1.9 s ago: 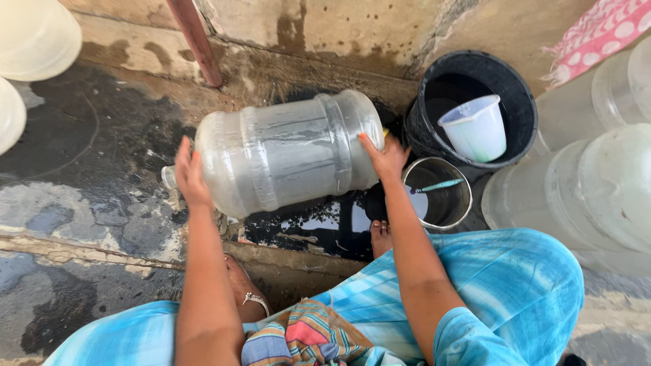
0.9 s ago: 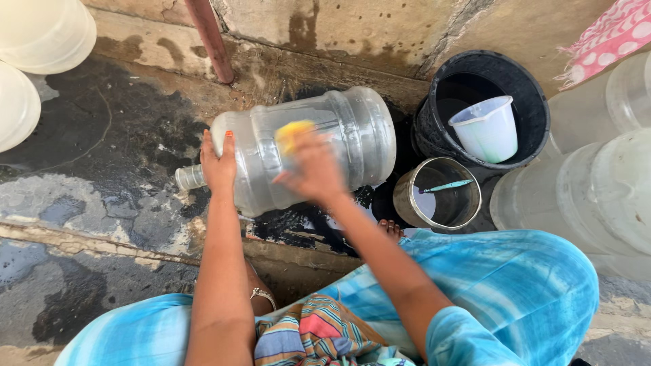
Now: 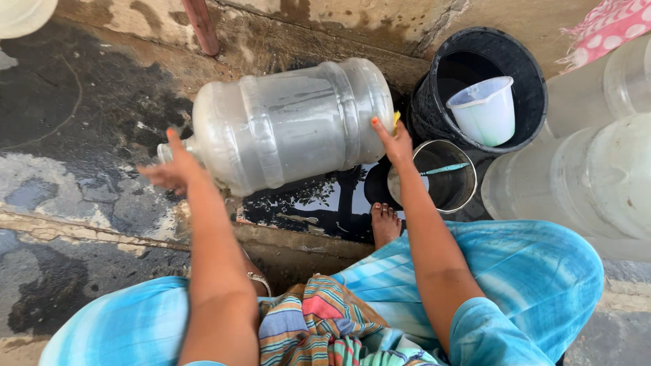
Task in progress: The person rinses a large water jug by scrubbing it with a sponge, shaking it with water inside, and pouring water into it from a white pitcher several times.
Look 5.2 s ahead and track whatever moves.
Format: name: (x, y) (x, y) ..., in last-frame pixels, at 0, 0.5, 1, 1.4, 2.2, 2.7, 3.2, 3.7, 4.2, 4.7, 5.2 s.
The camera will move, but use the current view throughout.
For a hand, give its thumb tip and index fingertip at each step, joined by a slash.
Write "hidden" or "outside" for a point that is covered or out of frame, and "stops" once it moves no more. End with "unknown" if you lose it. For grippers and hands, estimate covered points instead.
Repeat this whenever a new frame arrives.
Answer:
large clear plastic water jug: (290, 126) (285, 139) (281, 40) (304, 214) (292, 214) (282, 171) (289, 163) outside (390, 125) (535, 65) (407, 107)
yellow sponge: (396, 120) (398, 162) (402, 223) stops
left hand: (175, 133)/(145, 166) (177, 154)/(189, 149) outside (250, 169)/(179, 102) (152, 224)/(70, 160) (87, 184)/outside (62, 115)/outside (7, 71)/(68, 71) (135, 106)/(142, 124) (62, 106)/(43, 76) (120, 98)/(156, 130)
right hand: (375, 124)/(388, 122) (399, 96)/(375, 106) (606, 91)/(523, 46) (393, 179)/(368, 176) (409, 173)/(380, 164) (412, 148)/(392, 134) (417, 150)/(402, 144) outside (607, 119)/(557, 100) outside outside/(605, 81)

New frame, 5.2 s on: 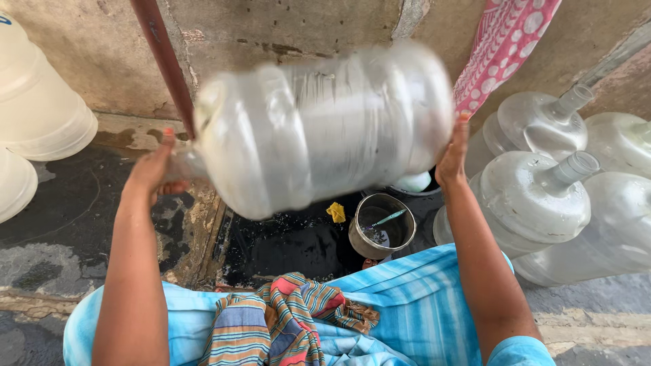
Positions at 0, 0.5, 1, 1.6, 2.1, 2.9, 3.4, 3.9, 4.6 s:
large clear plastic water jug: (320, 130) (317, 82) (314, 127) (327, 78) (321, 138) (320, 100) (311, 182) (326, 106) (310, 159)
left hand: (164, 134)/(179, 158) (135, 121)/(121, 111) (153, 134)/(168, 151) (129, 128)/(111, 110) (156, 129)/(178, 154) (123, 115)/(120, 130) (183, 156)/(177, 181) (124, 113)/(118, 125) (174, 148)/(173, 162)
right hand: (464, 122)/(443, 111) (488, 117)/(468, 90) (463, 125)/(449, 108) (511, 132)/(472, 99) (456, 117)/(430, 115) (467, 122)/(451, 102) (399, 137)/(408, 155) (465, 123)/(444, 99) (412, 139)/(415, 144)

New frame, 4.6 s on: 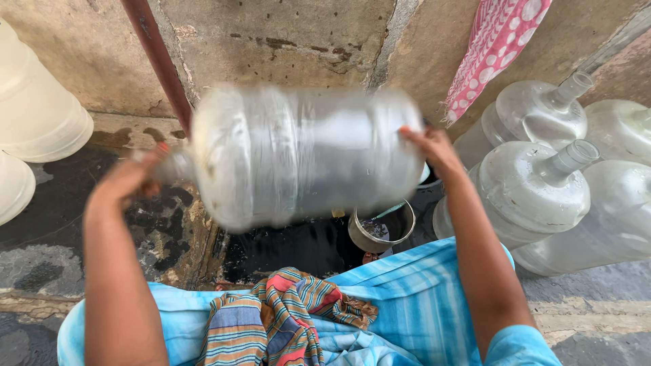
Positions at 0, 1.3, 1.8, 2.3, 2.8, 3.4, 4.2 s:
large clear plastic water jug: (303, 157) (311, 78) (302, 129) (289, 84) (286, 112) (279, 96) (293, 188)
left hand: (165, 149)/(165, 163) (119, 126)/(106, 115) (137, 138)/(152, 155) (104, 140)/(87, 121) (103, 132)/(99, 142) (115, 140)/(90, 122) (159, 150)/(144, 183)
right hand: (405, 133)/(409, 138) (484, 108)/(466, 89) (451, 113)/(431, 102) (459, 112)/(449, 101) (440, 123)/(427, 107) (425, 108)/(424, 103) (384, 141)/(382, 154)

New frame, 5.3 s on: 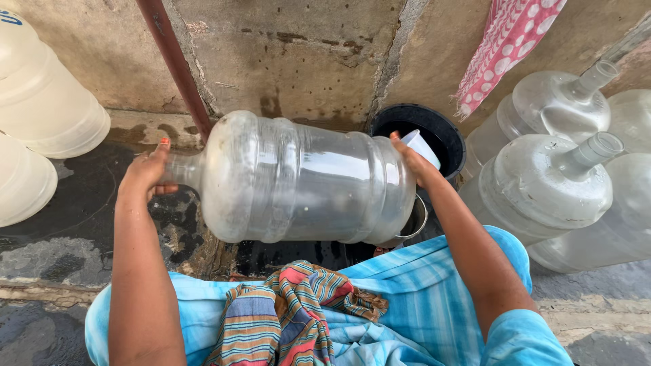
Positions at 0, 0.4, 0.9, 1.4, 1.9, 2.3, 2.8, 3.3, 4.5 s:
large clear plastic water jug: (303, 180) (313, 77) (312, 134) (304, 77) (302, 101) (299, 169) (304, 97) (293, 185) (306, 98)
left hand: (165, 136)/(167, 155) (83, 117)/(66, 99) (147, 128)/(162, 149) (102, 118)/(85, 104) (112, 116)/(126, 127) (159, 140)/(150, 165) (87, 114)/(86, 123) (162, 147)/(153, 171) (138, 132)/(132, 128)
right hand: (399, 130)/(395, 141) (504, 109)/(467, 79) (446, 108)/(421, 106) (504, 111)/(484, 98) (464, 113)/(445, 95) (396, 136)/(395, 146) (466, 119)/(442, 104) (378, 144)/(382, 156) (448, 111)/(456, 82)

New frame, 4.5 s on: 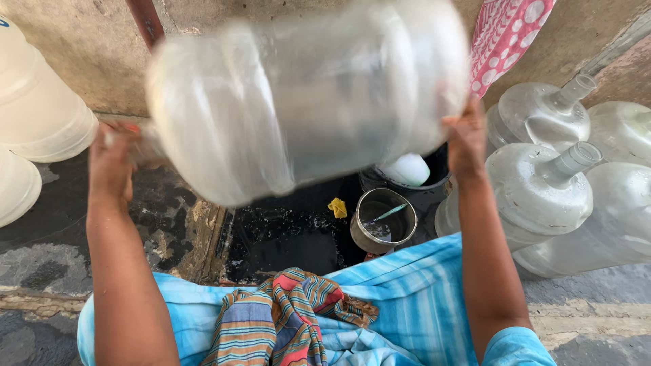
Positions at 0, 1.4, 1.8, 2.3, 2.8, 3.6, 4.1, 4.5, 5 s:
large clear plastic water jug: (307, 102) (328, 104) (310, 167) (325, 84) (309, 146) (317, 106) (299, 190) (294, 86) (293, 127)
left hand: (136, 132)/(130, 128) (95, 112)/(114, 120) (162, 136)/(174, 175) (141, 120)/(129, 111) (157, 134)/(164, 152) (118, 126)/(112, 118) (161, 159)/(159, 179) (84, 126)/(85, 115) (106, 123)/(113, 128)
right hand: (447, 118)/(454, 90) (460, 123)/(437, 106) (416, 132)/(400, 143) (483, 110)/(464, 93) (429, 119)/(409, 122) (455, 112)/(431, 96) (386, 148)/(385, 156) (480, 123)/(456, 94) (438, 120)/(422, 109)

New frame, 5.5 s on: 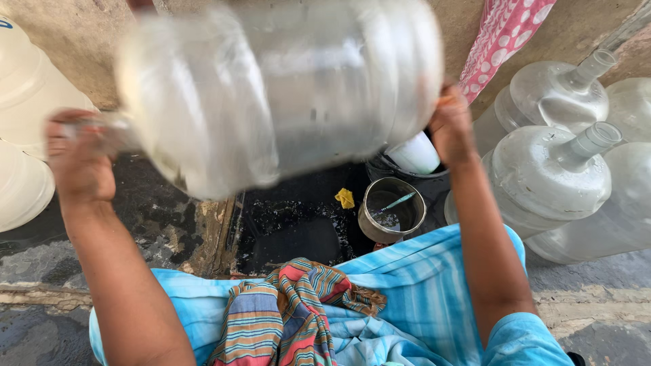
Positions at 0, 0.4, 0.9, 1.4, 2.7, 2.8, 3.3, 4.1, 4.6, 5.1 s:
large clear plastic water jug: (278, 94) (280, 98) (299, 174) (298, 97) (276, 98) (282, 101) (284, 125) (245, 144) (238, 187) (281, 134)
left hand: (96, 130)/(85, 123) (58, 135)/(59, 131) (154, 154)/(154, 173) (92, 128)/(97, 122) (63, 129)/(71, 133) (89, 132)/(104, 131) (116, 134)/(111, 135) (63, 127)/(14, 120) (259, 136)/(223, 118) (149, 109)/(128, 104)
right hand: (445, 106)/(435, 87) (463, 105)/(435, 85) (391, 126)/(390, 133) (454, 104)/(443, 86) (459, 102)/(426, 85) (464, 105)/(430, 84) (408, 113)/(409, 103) (382, 133)/(358, 157) (287, 194)/(295, 148) (310, 130)/(330, 96)

